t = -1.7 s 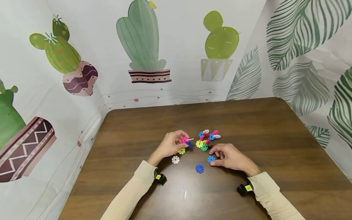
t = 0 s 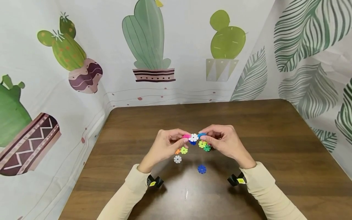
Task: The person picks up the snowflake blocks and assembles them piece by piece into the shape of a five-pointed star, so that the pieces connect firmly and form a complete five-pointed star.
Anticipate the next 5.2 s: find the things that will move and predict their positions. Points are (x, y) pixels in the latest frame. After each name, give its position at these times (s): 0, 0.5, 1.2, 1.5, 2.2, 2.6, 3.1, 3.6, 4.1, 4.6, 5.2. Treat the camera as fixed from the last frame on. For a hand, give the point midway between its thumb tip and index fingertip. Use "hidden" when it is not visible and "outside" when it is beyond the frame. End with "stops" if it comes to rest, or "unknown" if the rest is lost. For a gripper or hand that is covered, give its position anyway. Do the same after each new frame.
pink, white and dark blue snowflake block cluster: (191, 138) (191, 139) (192, 142) (192, 141) (188, 140) (184, 139) (183, 138) (184, 139) (183, 138) (184, 139) (185, 141)
light blue snowflake block: (202, 135) (202, 135) (201, 139) (200, 139) (197, 138) (193, 137) (192, 136) (193, 137) (193, 137) (193, 138) (195, 140)
yellow and pink snowflake block cluster: (203, 144) (203, 144) (203, 144) (203, 144) (203, 144) (203, 144) (201, 143) (199, 140) (204, 135) (202, 132) (202, 132)
right hand: (201, 138) (201, 138) (200, 142) (200, 142) (200, 141) (206, 134) (202, 145) (199, 144) (202, 139) (206, 133) (206, 132)

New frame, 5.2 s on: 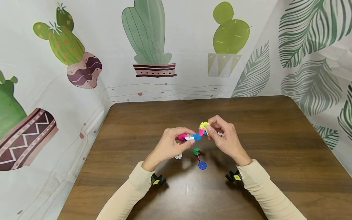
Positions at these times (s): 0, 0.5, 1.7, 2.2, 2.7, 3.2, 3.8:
pink, white and dark blue snowflake block cluster: (186, 137) (182, 135) (183, 136) (184, 136) (184, 136) (201, 146) (206, 147)
yellow and pink snowflake block cluster: (203, 128) (201, 130) (202, 133) (203, 132) (200, 126) (197, 135) (196, 137)
right hand: (207, 128) (204, 132) (203, 134) (204, 133) (204, 131) (199, 138) (201, 139)

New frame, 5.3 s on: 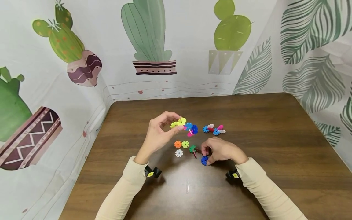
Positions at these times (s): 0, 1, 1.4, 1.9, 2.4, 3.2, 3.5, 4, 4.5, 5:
pink, white and dark blue snowflake block cluster: (192, 131) (197, 138) (199, 143) (201, 146) (201, 145) (200, 149) (200, 149) (203, 151) (204, 152) (200, 145)
light blue snowflake block: (189, 126) (195, 134) (199, 139) (200, 140) (200, 140) (198, 143) (199, 144) (201, 146) (203, 147) (199, 140)
yellow and pink snowflake block cluster: (179, 123) (187, 131) (190, 135) (190, 136) (190, 135) (190, 139) (191, 139) (192, 141) (193, 143) (189, 136)
dark blue snowflake block: (205, 161) (204, 134) (203, 132) (203, 133) (202, 133) (201, 136) (201, 136) (202, 139) (203, 141) (199, 133)
left hand: (182, 124) (191, 132) (194, 136) (193, 137) (193, 139) (194, 143) (195, 143) (195, 145) (197, 148) (193, 139)
right hand: (208, 161) (206, 135) (204, 132) (203, 134) (204, 133) (202, 138) (202, 138) (203, 140) (203, 142) (202, 135)

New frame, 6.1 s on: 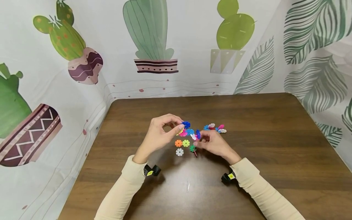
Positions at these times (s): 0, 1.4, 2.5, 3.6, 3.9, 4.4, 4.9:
pink, white and dark blue snowflake block cluster: (196, 136) (196, 141) (192, 148) (192, 146) (191, 145) (201, 144) (210, 142)
light blue snowflake block: (190, 132) (192, 136) (192, 144) (193, 142) (192, 142) (197, 139) (204, 141)
yellow and pink snowflake block cluster: (181, 133) (183, 136) (184, 142) (181, 140) (181, 139) (190, 141) (194, 142)
dark blue snowflake block: (186, 125) (189, 128) (193, 137) (195, 137) (194, 136) (195, 132) (196, 136)
green, pink and brown snowflake block cluster: (194, 149) (203, 130) (204, 129) (203, 130) (203, 130) (198, 122) (194, 127)
left hand: (184, 127) (187, 131) (192, 139) (194, 138) (194, 137) (193, 134) (195, 128)
right hand: (197, 144) (203, 130) (204, 129) (203, 131) (202, 131) (203, 127) (201, 132)

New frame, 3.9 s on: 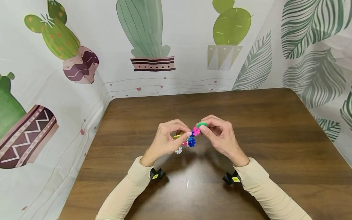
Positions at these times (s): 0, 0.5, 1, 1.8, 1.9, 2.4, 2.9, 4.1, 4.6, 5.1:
pink, white and dark blue snowflake block cluster: (189, 143) (199, 141) (207, 140) (215, 128) (215, 128) (200, 123) (196, 117) (201, 112) (204, 124) (208, 130)
light blue snowflake block: (190, 139) (195, 137) (201, 138) (195, 130) (195, 129) (191, 124) (186, 120) (191, 114) (196, 122) (199, 127)
yellow and pink snowflake block cluster: (178, 137) (188, 139) (192, 140) (200, 142) (200, 141) (183, 130) (179, 127) (181, 121) (186, 127) (188, 132)
dark blue snowflake block: (192, 134) (193, 130) (194, 134) (187, 128) (186, 128) (182, 124) (175, 120) (178, 113) (184, 120) (188, 125)
green, pink and brown snowflake block cluster: (200, 128) (195, 120) (191, 125) (189, 131) (189, 132) (171, 121) (162, 116) (166, 108) (171, 113) (176, 117)
yellow-green snowflake block: (184, 141) (184, 141) (184, 141) (184, 141) (184, 141) (184, 141) (184, 141) (205, 99) (195, 113) (192, 117)
left hand: (191, 135) (191, 131) (192, 126) (196, 135) (196, 135) (179, 123) (169, 117) (172, 110) (179, 116) (184, 122)
right hand: (200, 128) (201, 125) (199, 129) (199, 133) (199, 133) (211, 115) (189, 134) (208, 98) (200, 112) (196, 118)

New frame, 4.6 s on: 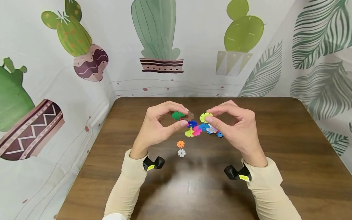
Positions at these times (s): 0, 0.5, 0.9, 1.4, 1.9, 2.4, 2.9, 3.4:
pink, white and dark blue snowflake block cluster: (212, 129) (215, 135) (215, 136) (214, 135) (216, 136) (219, 130) (212, 127) (211, 126)
light blue snowflake block: (204, 127) (207, 132) (207, 134) (205, 131) (208, 134) (208, 135) (200, 128) (199, 128)
yellow and pink snowflake block cluster: (193, 131) (195, 137) (195, 136) (194, 134) (196, 138) (201, 139) (193, 133) (192, 133)
dark blue snowflake block: (192, 124) (195, 129) (196, 130) (197, 129) (196, 130) (197, 133) (188, 127) (186, 127)
green, pink and brown snowflake block cluster: (180, 116) (184, 121) (185, 121) (185, 121) (185, 121) (181, 128) (172, 123) (171, 122)
yellow-green snowflake block: (206, 118) (202, 122) (203, 122) (202, 121) (202, 121) (198, 125) (188, 119) (187, 119)
left hand: (187, 120) (192, 126) (193, 127) (193, 127) (193, 125) (195, 128) (186, 121) (184, 121)
right hand: (209, 117) (204, 123) (204, 124) (203, 124) (206, 126) (202, 129) (215, 112) (215, 121)

